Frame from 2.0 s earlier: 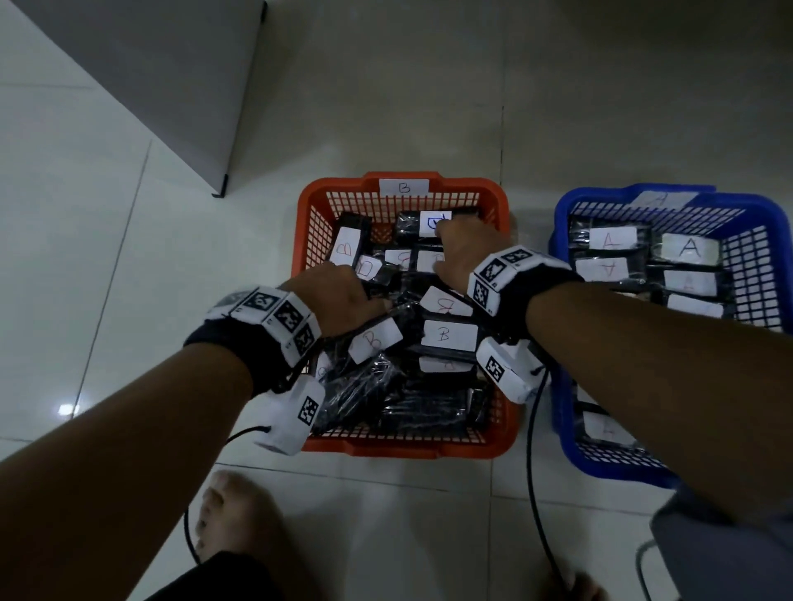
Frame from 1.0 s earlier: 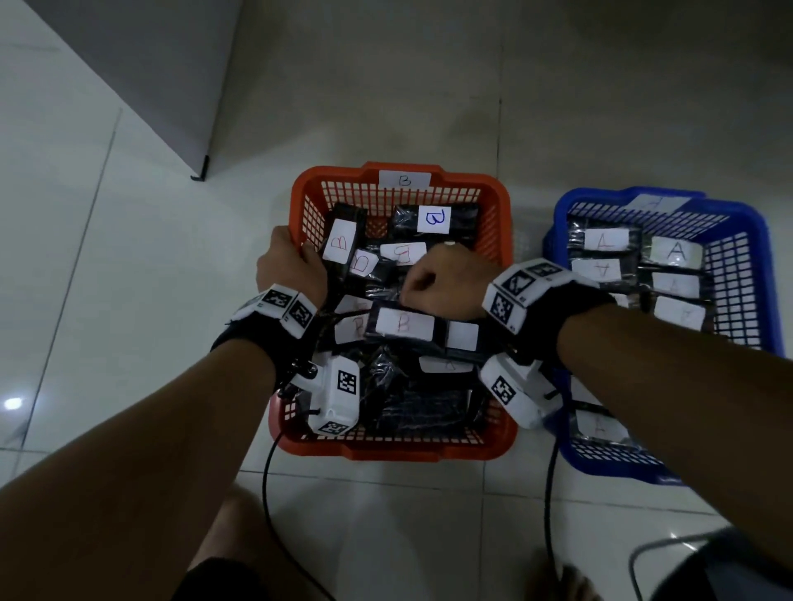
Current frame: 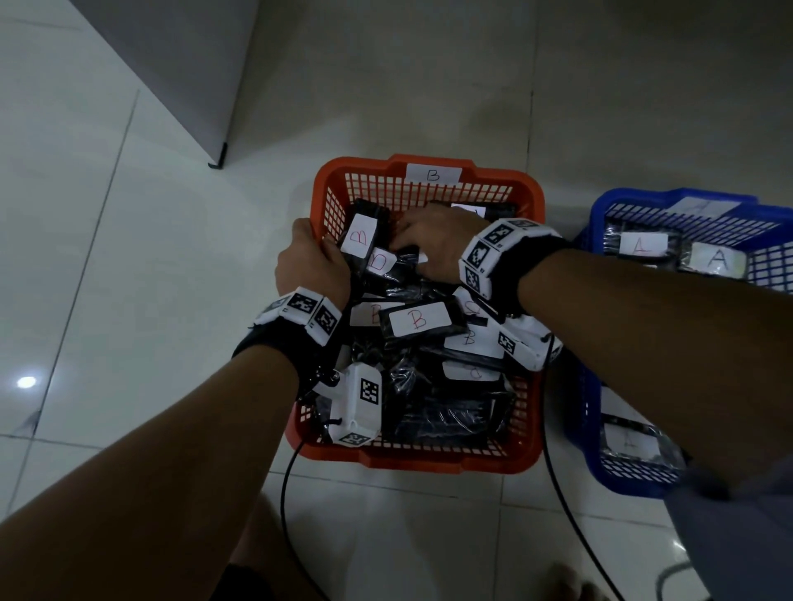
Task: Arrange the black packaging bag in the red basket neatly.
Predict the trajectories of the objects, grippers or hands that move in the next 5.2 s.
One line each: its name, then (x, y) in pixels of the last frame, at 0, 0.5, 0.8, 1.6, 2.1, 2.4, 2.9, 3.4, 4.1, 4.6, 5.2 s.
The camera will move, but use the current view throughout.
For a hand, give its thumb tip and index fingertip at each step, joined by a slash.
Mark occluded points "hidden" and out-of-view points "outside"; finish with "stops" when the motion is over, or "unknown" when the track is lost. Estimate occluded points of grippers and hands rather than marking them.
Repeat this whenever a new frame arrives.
black bag with B label: (361, 234) (361, 234) (361, 234) (361, 234) (361, 234) (361, 234) (361, 234) (361, 234) (367, 286) (367, 249) (356, 246)
black bag with B label: (471, 213) (447, 223) (447, 222) (399, 227) (394, 234) (395, 238) (392, 231) (391, 241) stops
black bag with B label: (372, 313) (372, 313) (372, 313) (372, 313) (372, 313) (372, 313) (372, 313) (383, 301) (384, 310) stops
black bag with B label: (420, 320) (420, 320) (420, 320) (420, 320) (420, 320) (420, 320) (408, 259) (440, 281) (470, 301) (454, 297) (454, 297)
left hand: (324, 235)/(317, 235) (325, 235)/(316, 233) (326, 234)/(317, 233) (331, 236)/(317, 221) (336, 244)/(305, 190) (337, 240)/(306, 188) (325, 231)/(315, 211) (390, 291)/(380, 281) (383, 264)/(370, 248) (366, 244)/(369, 207) (366, 221)/(369, 200)
right hand: (418, 265)/(390, 249) (458, 227)/(439, 206) (444, 229)/(432, 204) (409, 210)/(420, 183) (400, 218)/(397, 208) (392, 233)/(391, 225) (391, 253)/(397, 235) (397, 235)/(415, 225) (452, 281)/(450, 275) (415, 236)/(417, 227) (394, 237)/(401, 188)

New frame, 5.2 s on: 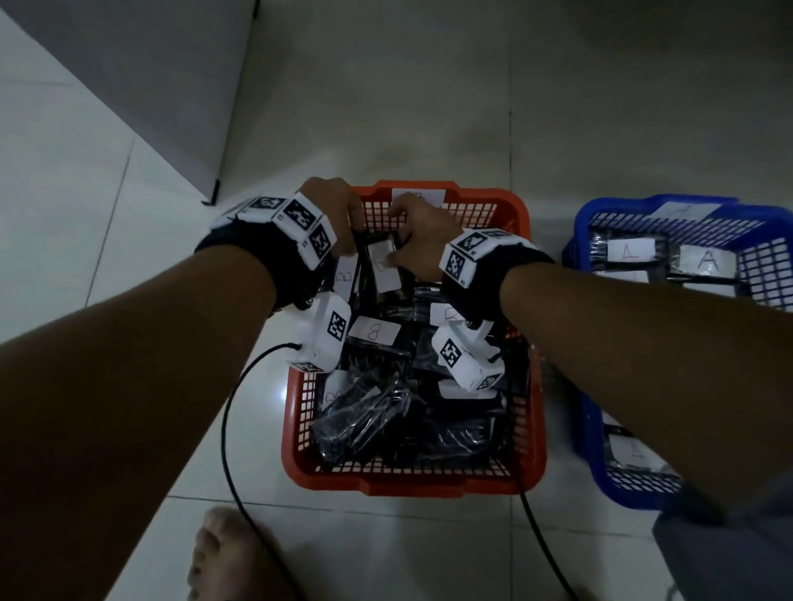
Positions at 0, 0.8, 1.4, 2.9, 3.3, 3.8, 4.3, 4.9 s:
black bag with B label: (346, 273) (362, 247) (362, 247) (362, 247) (362, 247) hidden hidden hidden
black bag with B label: (384, 265) (395, 253) (395, 253) (395, 253) (395, 253) hidden hidden hidden
black bag with B label: (375, 332) (376, 334) (386, 318) (379, 282) (382, 293) (387, 239) stops
black bag with B label: (446, 315) (443, 314) (465, 283) (449, 261) (451, 257) (453, 260) (450, 264) (444, 238)
left hand: (355, 247)/(357, 227) (391, 322)/(398, 301) (395, 336)/(391, 300) (379, 274)/(398, 255) (385, 311)/(391, 274) (378, 257)/(390, 220) (364, 257)/(386, 226) (373, 259)/(379, 229)
right hand: (384, 261)/(388, 213) (443, 323)/(458, 314) (466, 282)/(459, 268) (472, 249)/(449, 237) (472, 247)/(451, 232) (447, 265)/(446, 223) (461, 288)/(445, 234) (459, 263)/(438, 227)

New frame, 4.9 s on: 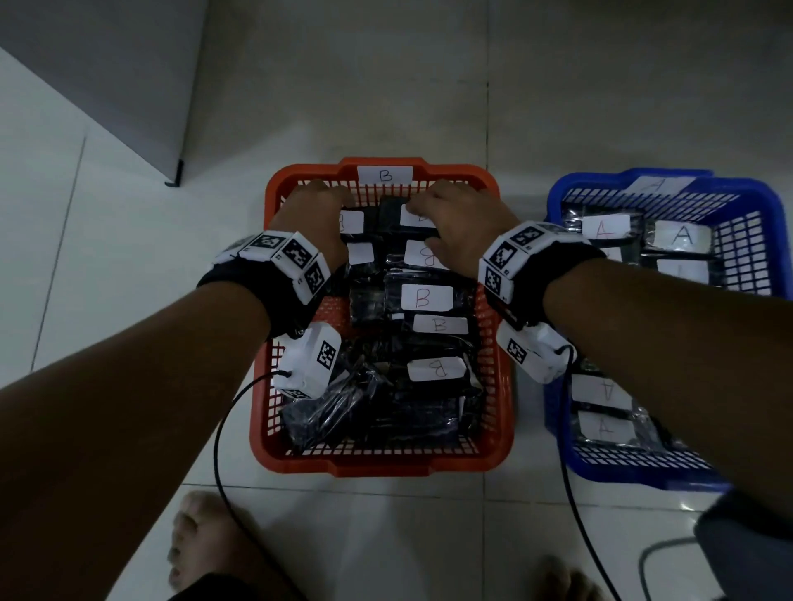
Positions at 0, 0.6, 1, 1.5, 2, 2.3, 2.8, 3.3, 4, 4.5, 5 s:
crinkled black bag with B label: (335, 406) (335, 406) (366, 386) (341, 370) stops
black bag with B label: (435, 368) (435, 368) (428, 368) (434, 375) (403, 290) (335, 304) (333, 311) (342, 309) (344, 313) (354, 316) (354, 316)
black bag with B label: hidden hidden hidden (313, 326) (331, 269) (288, 271) (290, 282) (290, 292) (299, 297) (358, 272) (356, 270)
left hand: (342, 240)/(348, 209) (367, 286)/(356, 289) (370, 422)/(354, 369) (339, 305)/(339, 317) (357, 276)/(338, 245) (294, 266)/(295, 274) (302, 278)/(302, 271) (311, 290)/(306, 266) (320, 305)/(318, 281) (367, 286)/(369, 244) (361, 289)/(364, 255)
right hand: (430, 242)/(409, 205) (406, 318)/(405, 316) (423, 406)/(420, 358) (415, 377)/(406, 346) (397, 278)/(392, 258) (341, 292)/(326, 283) (335, 313)/(315, 283) (351, 284)/(332, 282) (351, 309)/(341, 279) (428, 303)/(425, 284) (443, 296)/(422, 275)

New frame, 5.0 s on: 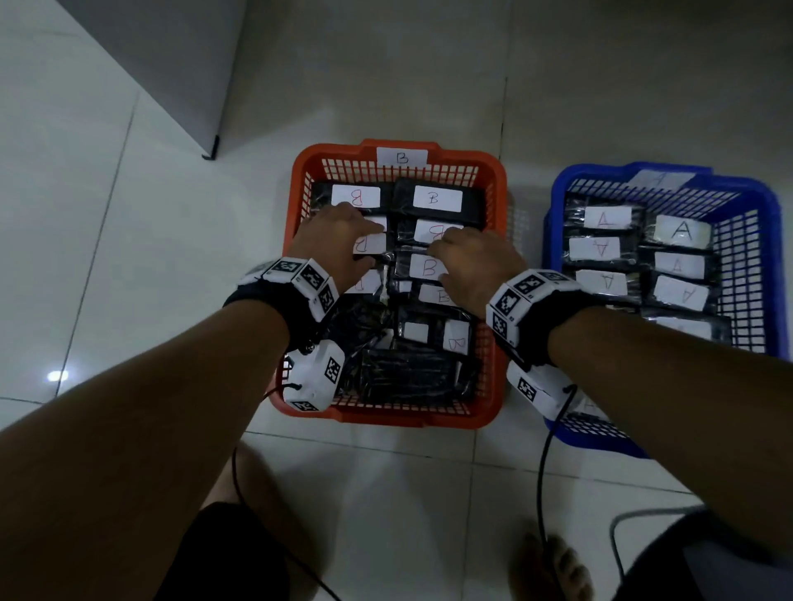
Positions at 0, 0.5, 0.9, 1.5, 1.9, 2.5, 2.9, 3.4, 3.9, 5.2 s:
crinkled black bag with B label: (362, 322) (357, 316) (342, 269) (363, 279) (357, 281) (358, 306) stops
black bag with B label: (406, 374) (395, 365) (410, 281) (419, 243) (430, 242) (437, 266) stops
black bag with small B label: hidden hidden (352, 346) (352, 346) (352, 346) (359, 347) (362, 345) (355, 302) (362, 261) (356, 262)
black bag with B label: hidden hidden (432, 355) (432, 355) (432, 355) (437, 364) (436, 329) (445, 294) (448, 270) (473, 264)
black bag with B label: (436, 295) (436, 295) (436, 295) (436, 295) (436, 295) (436, 295) (436, 295) (436, 295) (436, 295) (446, 333)
left hand: (373, 260)/(377, 230) (356, 342)/(346, 298) (361, 286)/(335, 288) (358, 300)/(361, 263) (353, 305)/(363, 256) (372, 360)/(347, 320) (366, 367)/(365, 310) (357, 333)/(359, 274) (358, 277)/(375, 238) (462, 367)/(450, 343)
right hand: (448, 271)/(430, 251) (408, 394)/(412, 347) (418, 311)/(433, 304) (405, 274)/(420, 221) (421, 270)/(426, 226) (400, 365)/(422, 325) (402, 321)/(423, 305) (428, 284)/(437, 274) (448, 265)/(442, 260) (487, 261)/(477, 235)

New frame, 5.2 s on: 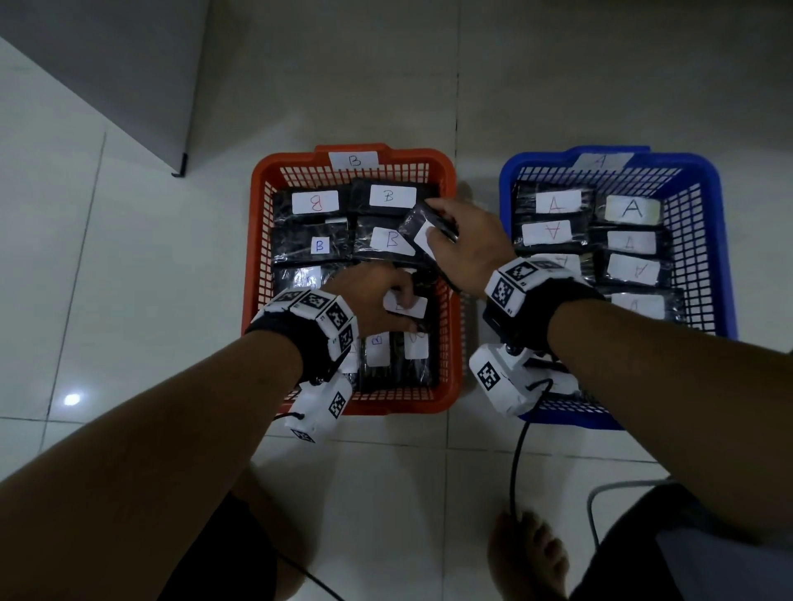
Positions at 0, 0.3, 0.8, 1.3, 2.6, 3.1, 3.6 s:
black bag with B label: (428, 235) (427, 231) (389, 277) (400, 283) stops
black bag with B label: (405, 304) (402, 305) (322, 244) (325, 258) (399, 311) (403, 324) (409, 324)
left hand: (418, 332)/(407, 311) (392, 332)/(401, 298) (334, 277)/(312, 249) (335, 292)/(319, 253) (396, 341)/(401, 300) (401, 353)/(406, 311) (287, 278)/(258, 253)
right hand: (432, 228)/(423, 204) (433, 229)/(424, 199) (388, 271)/(375, 256) (407, 301)/(383, 262) (446, 246)/(450, 260) (447, 246)/(447, 265) (458, 252)/(461, 266)

